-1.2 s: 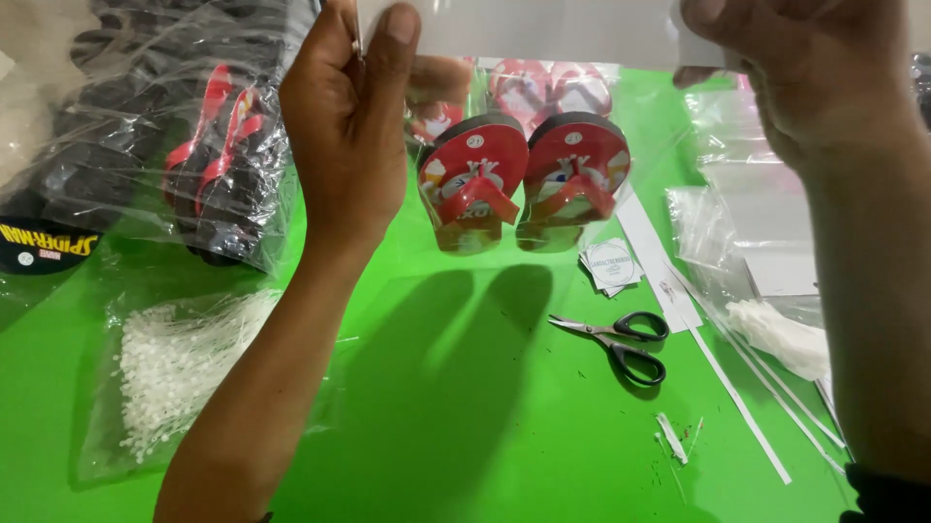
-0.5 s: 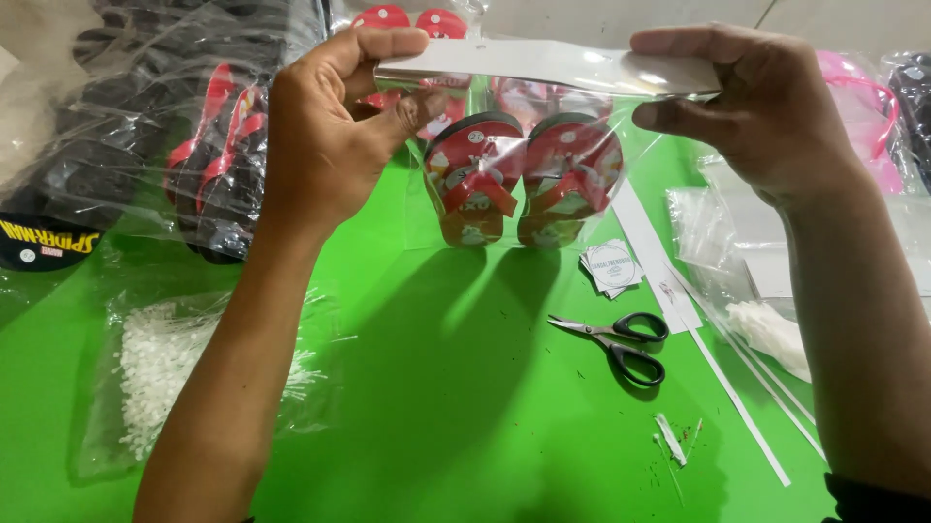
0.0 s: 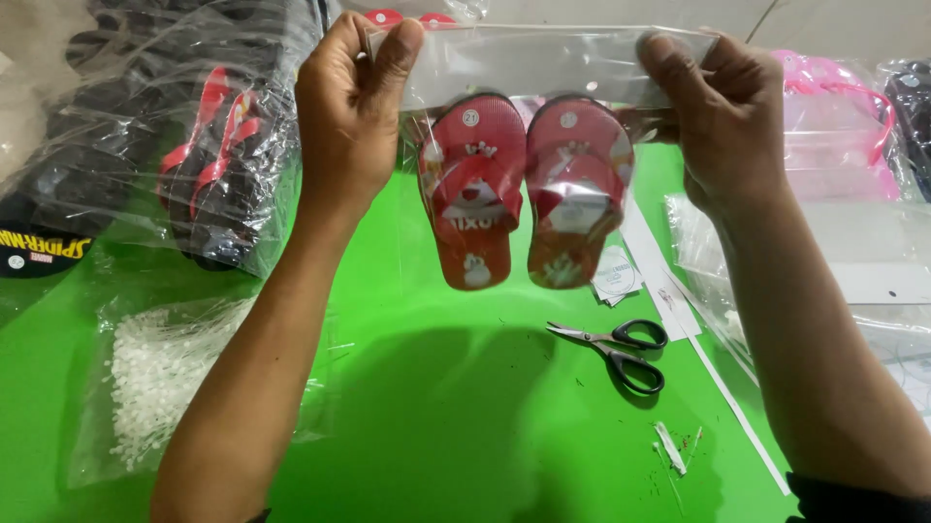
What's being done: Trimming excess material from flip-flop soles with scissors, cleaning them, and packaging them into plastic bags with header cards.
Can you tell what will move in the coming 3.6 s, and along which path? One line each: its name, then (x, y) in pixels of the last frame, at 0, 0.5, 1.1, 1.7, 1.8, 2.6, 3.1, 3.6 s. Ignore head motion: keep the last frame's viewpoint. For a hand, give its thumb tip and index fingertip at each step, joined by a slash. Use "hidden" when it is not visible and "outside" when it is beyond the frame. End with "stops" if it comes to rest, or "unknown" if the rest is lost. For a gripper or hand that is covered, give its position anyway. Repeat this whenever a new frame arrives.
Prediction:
red cartoon flip-flops in clear bag with white header: (527, 171) (529, 251) (537, 258) (675, 202) (705, 165) (562, 87) stops
left hand: (410, 32)/(373, 88) (431, 122)/(447, 158) (444, 141)/(462, 178) (493, 327)/(500, 314) (490, 350)/(494, 333) (506, 376)/(502, 348) stops
right hand: (652, 51)/(655, 84) (619, 127)/(610, 151) (629, 187)/(606, 201) (773, 147)/(748, 160) (808, 120)/(788, 129) (634, 30)/(626, 51) (640, 34)/(666, 21) (559, 169)/(554, 133)

